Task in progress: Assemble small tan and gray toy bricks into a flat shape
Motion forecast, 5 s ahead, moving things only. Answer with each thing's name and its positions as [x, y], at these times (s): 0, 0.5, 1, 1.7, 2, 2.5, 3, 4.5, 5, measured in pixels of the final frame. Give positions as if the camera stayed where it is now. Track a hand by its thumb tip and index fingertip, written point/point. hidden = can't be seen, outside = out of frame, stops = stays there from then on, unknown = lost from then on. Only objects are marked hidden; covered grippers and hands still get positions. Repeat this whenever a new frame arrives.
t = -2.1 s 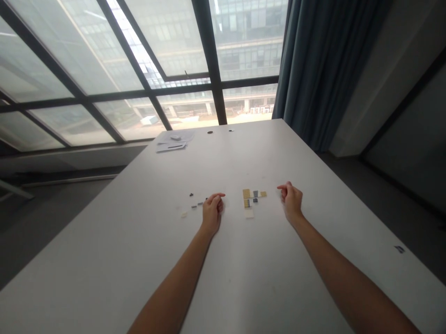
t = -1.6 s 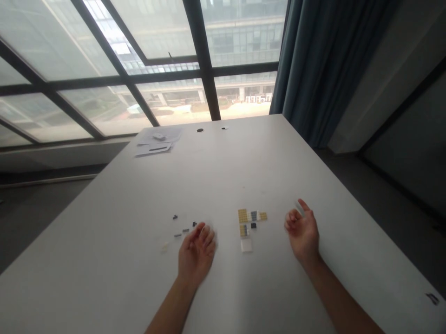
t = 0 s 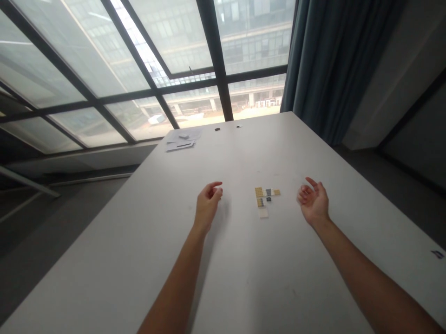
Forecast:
small cream brick: hidden hidden hidden hidden [271, 193] [273, 198] stops
left hand: [221, 189]/[221, 183] [198, 213]/[194, 209] [203, 209]/[199, 212] [267, 187]/[266, 190] [271, 190]/[270, 195] [272, 193]/[272, 197] [272, 204]/[273, 199] stops
right hand: [319, 180]/[309, 179] [320, 181]/[309, 180] [312, 182]/[307, 180] [283, 196]/[284, 188] [276, 202]/[277, 191] [278, 200]/[276, 195] [280, 203]/[276, 198] stops

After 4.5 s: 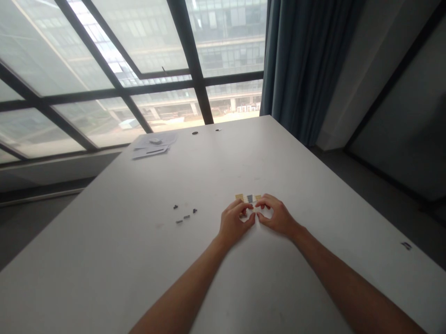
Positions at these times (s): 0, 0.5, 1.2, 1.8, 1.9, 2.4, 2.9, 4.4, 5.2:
small cream brick: [256, 211] [256, 209] [266, 203] [260, 206] stops
left hand: [252, 213]/[253, 209] [253, 213]/[254, 209] [238, 201]/[244, 203] [228, 199]/[236, 201] [228, 200]/[236, 201] [230, 201]/[237, 203] [230, 200]/[237, 203] [229, 200]/[237, 203] [205, 200]/[213, 202]
right hand: [261, 213]/[256, 209] [261, 212]/[257, 208] [269, 205]/[266, 201] [264, 208]/[262, 205] [264, 209]/[262, 206] [262, 209]/[265, 207] [261, 206]/[265, 207] [277, 192]/[273, 199] [277, 193]/[273, 198]

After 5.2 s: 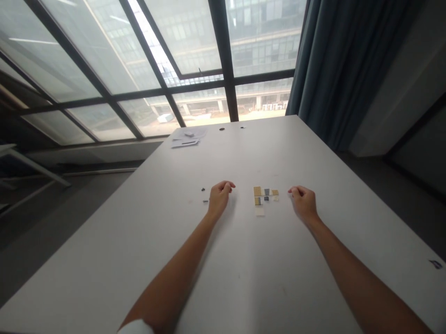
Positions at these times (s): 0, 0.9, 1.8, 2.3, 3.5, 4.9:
narrow gray brick: [206, 201] [206, 202] [212, 209] [252, 202] [266, 199] [266, 199]
left hand: [228, 184]/[234, 187] [206, 200]/[206, 201] [210, 210]/[211, 209] [247, 204]/[249, 203] [264, 202]/[265, 200] [265, 201]/[266, 199]
right hand: [293, 188]/[288, 194] [292, 189]/[287, 194] [291, 189]/[286, 193] [286, 192]/[284, 196] [270, 201]/[268, 200] [270, 200]/[269, 200]

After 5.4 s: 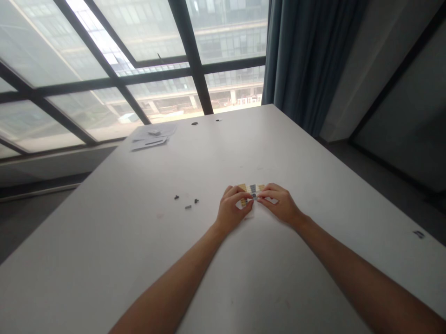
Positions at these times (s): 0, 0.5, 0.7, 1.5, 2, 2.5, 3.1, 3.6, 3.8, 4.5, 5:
left hand: [252, 201]/[253, 199] [252, 200]/[253, 199] [252, 200]/[253, 199] [252, 201]/[253, 199] [252, 201]/[253, 199] [252, 201]/[253, 199] [236, 188]/[242, 193] stops
right hand: [258, 199]/[257, 198] [259, 199]/[257, 198] [259, 199]/[257, 198] [259, 199]/[256, 199] [259, 199]/[256, 199] [259, 199]/[256, 199] [260, 197]/[259, 199] [259, 202]/[259, 204] [259, 203]/[259, 204] [260, 202]/[259, 202] [276, 180]/[271, 182]

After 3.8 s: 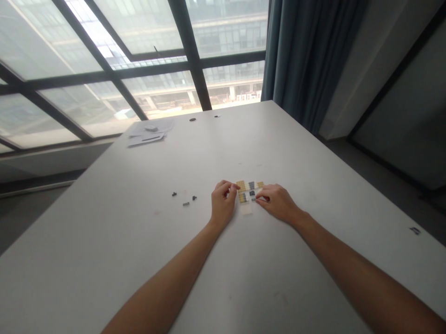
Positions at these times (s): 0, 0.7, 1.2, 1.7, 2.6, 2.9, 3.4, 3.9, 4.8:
left hand: [234, 185]/[239, 190] [235, 185]/[240, 191] [235, 185]/[240, 191] [234, 185]/[240, 191] [235, 185]/[240, 191] [234, 185]/[239, 191] [234, 186]/[239, 192] [212, 180]/[215, 185] [183, 205]/[185, 205]
right hand: [257, 200]/[257, 201] [258, 199]/[256, 199] [274, 177]/[269, 179] [276, 176]/[270, 180] stops

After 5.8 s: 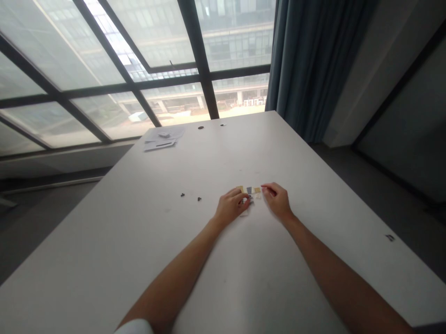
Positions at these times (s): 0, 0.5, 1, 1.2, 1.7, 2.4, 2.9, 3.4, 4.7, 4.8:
right hand: [263, 189]/[260, 188] [252, 200]/[249, 199] [252, 200]/[250, 200] stops

